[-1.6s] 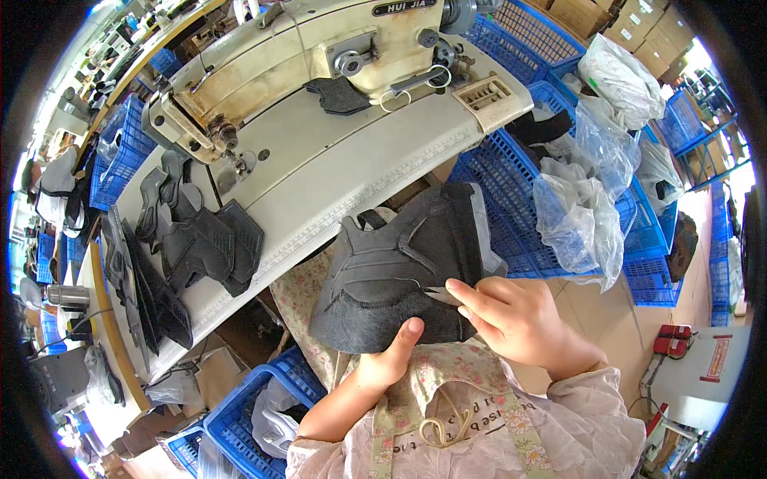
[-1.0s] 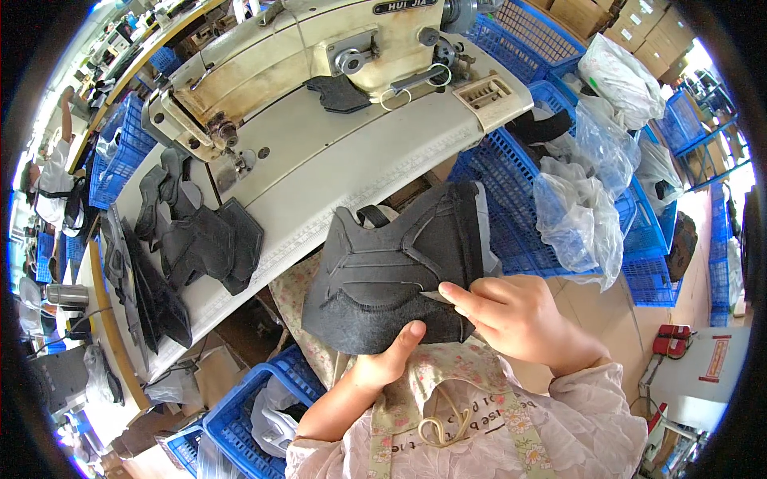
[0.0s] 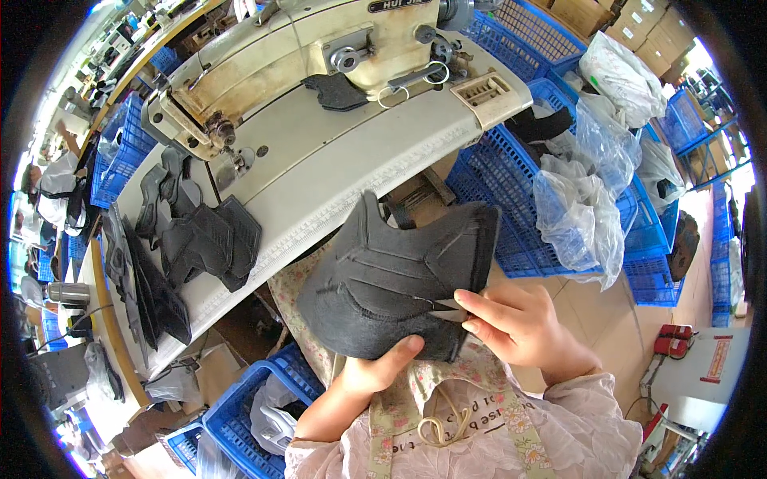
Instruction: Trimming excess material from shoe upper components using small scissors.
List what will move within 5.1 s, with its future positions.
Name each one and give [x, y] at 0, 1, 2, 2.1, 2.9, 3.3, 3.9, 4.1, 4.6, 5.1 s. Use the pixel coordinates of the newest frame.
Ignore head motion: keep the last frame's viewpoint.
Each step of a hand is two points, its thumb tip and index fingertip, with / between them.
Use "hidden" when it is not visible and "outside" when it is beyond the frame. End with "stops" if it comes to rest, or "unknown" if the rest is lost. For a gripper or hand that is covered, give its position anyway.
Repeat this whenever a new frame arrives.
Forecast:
black shoe upper: [395, 278] [391, 270] [386, 268] [386, 268] [385, 264] [381, 262] [380, 257] [382, 254] [375, 255] [382, 252]
small thread snips: [453, 310] [436, 299] [424, 302] [424, 302] [416, 297] [409, 293] [408, 285] [409, 284] [420, 280] [417, 282]
dark mesh fabric panel: [369, 333] [356, 310] [355, 307] [355, 307] [364, 303] [359, 299] [361, 296] [363, 295] [371, 287] [375, 290]
left hand: [413, 336]/[406, 290] [386, 331]/[379, 273] [391, 332]/[390, 279] [391, 331]/[389, 279] [401, 328]/[401, 281] [402, 317]/[399, 276] [408, 312]/[406, 278] [409, 307]/[406, 274] [389, 297]/[404, 268] [393, 300]/[402, 271]
right hand: [471, 322]/[458, 292] [459, 309]/[442, 283] [467, 304]/[436, 297] [466, 304]/[436, 297] [467, 310]/[428, 289] [458, 313]/[417, 285] [458, 307]/[419, 276] [457, 306]/[418, 276] [464, 300]/[428, 273] [462, 295]/[428, 275]

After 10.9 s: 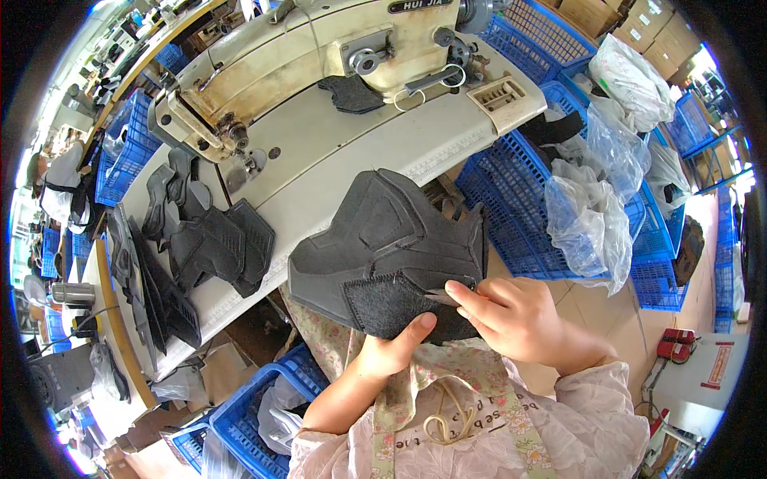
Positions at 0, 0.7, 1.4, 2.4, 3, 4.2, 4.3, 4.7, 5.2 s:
small thread snips: [445, 297] [443, 296] [435, 292] [432, 289] [430, 287] [428, 297] stops
left hand: [429, 319]/[432, 282] [435, 319]/[441, 286] [432, 318]/[436, 285] [417, 310]/[431, 281] [420, 313]/[432, 280] [398, 327]/[417, 289] [399, 326]/[417, 288] [402, 327]/[418, 288] [408, 326]/[421, 287]
right hand: [474, 315]/[452, 286] [474, 314]/[454, 285] [472, 314]/[445, 285] [464, 311]/[441, 280] [462, 307]/[440, 276] [462, 315]/[436, 287] stops

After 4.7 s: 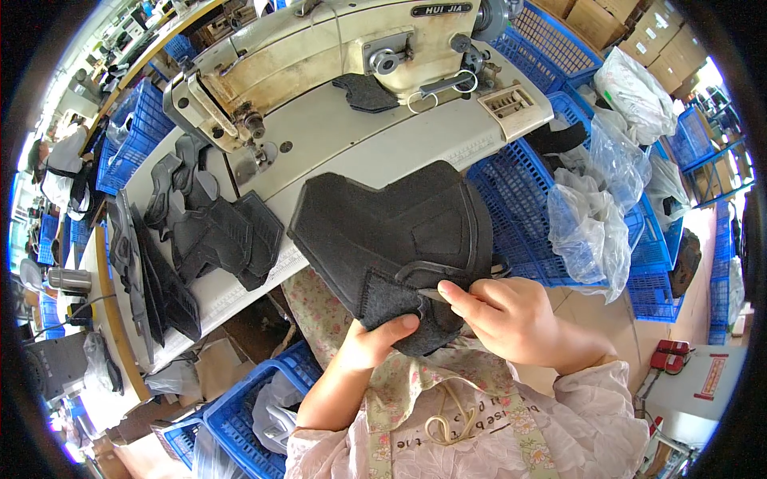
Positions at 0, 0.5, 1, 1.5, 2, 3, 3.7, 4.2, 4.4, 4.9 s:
black shoe upper: [393, 245] [399, 247] [396, 244] [396, 245] [396, 244] [399, 237] [401, 237] [400, 238] [405, 239] [407, 238]
small thread snips: [435, 295] [439, 293] [431, 294] [434, 295] [427, 293] [429, 290] [423, 286] [425, 283] [425, 282] [418, 279]
dark mesh fabric panel: [397, 308] [404, 310] [403, 311] [402, 312] [404, 311] [407, 309] [413, 311] stops
left hand: [412, 323]/[429, 285] [418, 323]/[432, 284] [415, 331]/[425, 286] [416, 326]/[428, 288] [414, 332]/[426, 286] [399, 306]/[415, 274] [407, 307]/[425, 281] [409, 304]/[421, 278] [412, 304]/[424, 278] [416, 309]/[425, 276]
right hand: [472, 313]/[447, 286] [471, 310]/[448, 282] [474, 317]/[444, 288] [471, 311]/[445, 285] [467, 310]/[437, 283] [473, 311]/[440, 280] [461, 306]/[433, 278] [456, 300]/[436, 274] stops

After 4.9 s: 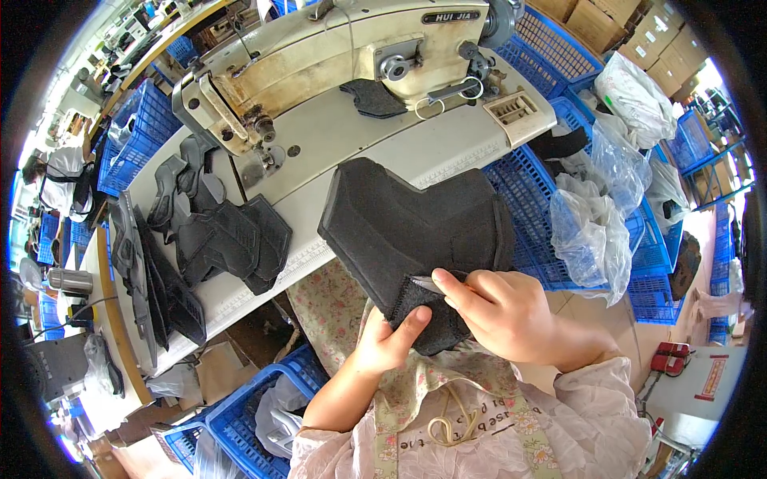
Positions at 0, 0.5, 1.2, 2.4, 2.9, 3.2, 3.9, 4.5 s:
black shoe upper: [417, 243] [422, 245] [421, 305] [426, 330] [422, 328] stops
small thread snips: [429, 284] [433, 283] [447, 302] [429, 318] [433, 313] [426, 312] [424, 309] [410, 305]
dark mesh fabric panel: [428, 313] [431, 313] [365, 341] [373, 350] stops
left hand: [426, 313]/[434, 281] [430, 313]/[438, 282] [382, 340]/[394, 297] [389, 340]/[402, 319] [388, 340]/[401, 318] [392, 340]/[407, 318] [394, 335]/[406, 313] [399, 336]/[406, 311]
right hand: [466, 304]/[444, 275] [470, 305]/[444, 273] [470, 315]/[454, 287] [477, 319]/[440, 312] [479, 314]/[440, 303] [465, 312]/[435, 303] [478, 316]/[437, 302] [464, 314]/[422, 302]

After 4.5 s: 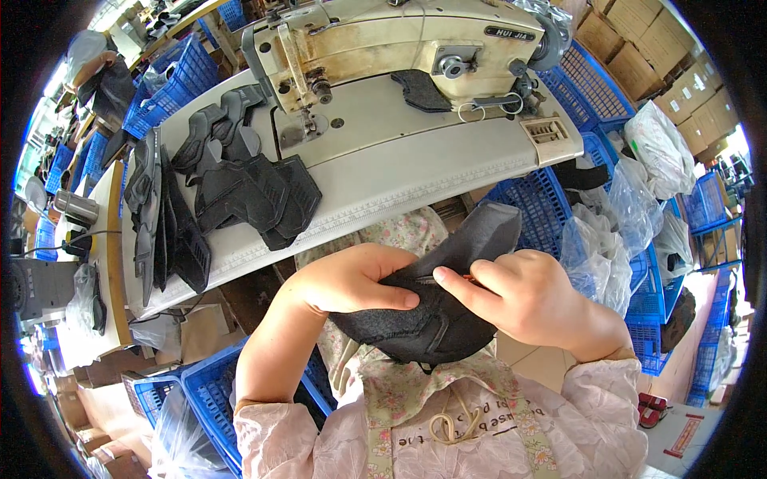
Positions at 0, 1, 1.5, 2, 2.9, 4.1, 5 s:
black shoe upper: [437, 302] [436, 300] [437, 300] [436, 300] [430, 279] [433, 270] [419, 295]
small thread snips: [434, 279] [429, 277] [430, 274] [423, 274] [494, 237] [508, 229] [475, 249]
dark mesh fabric panel: [383, 320] [385, 320] [386, 320] [385, 321] [376, 292] [355, 277] [241, 273]
left hand: [416, 310]/[423, 289] [419, 308]/[425, 291] [424, 305]/[431, 289] [427, 309]/[432, 288] [392, 286]/[405, 262] [373, 265]/[374, 266] [215, 266]/[229, 254]
right hand: [482, 298]/[447, 276] [478, 294]/[442, 273] [479, 290]/[442, 266] [471, 297]/[439, 268] [466, 271]/[485, 249] [475, 249]/[502, 240] [462, 266]/[476, 259]

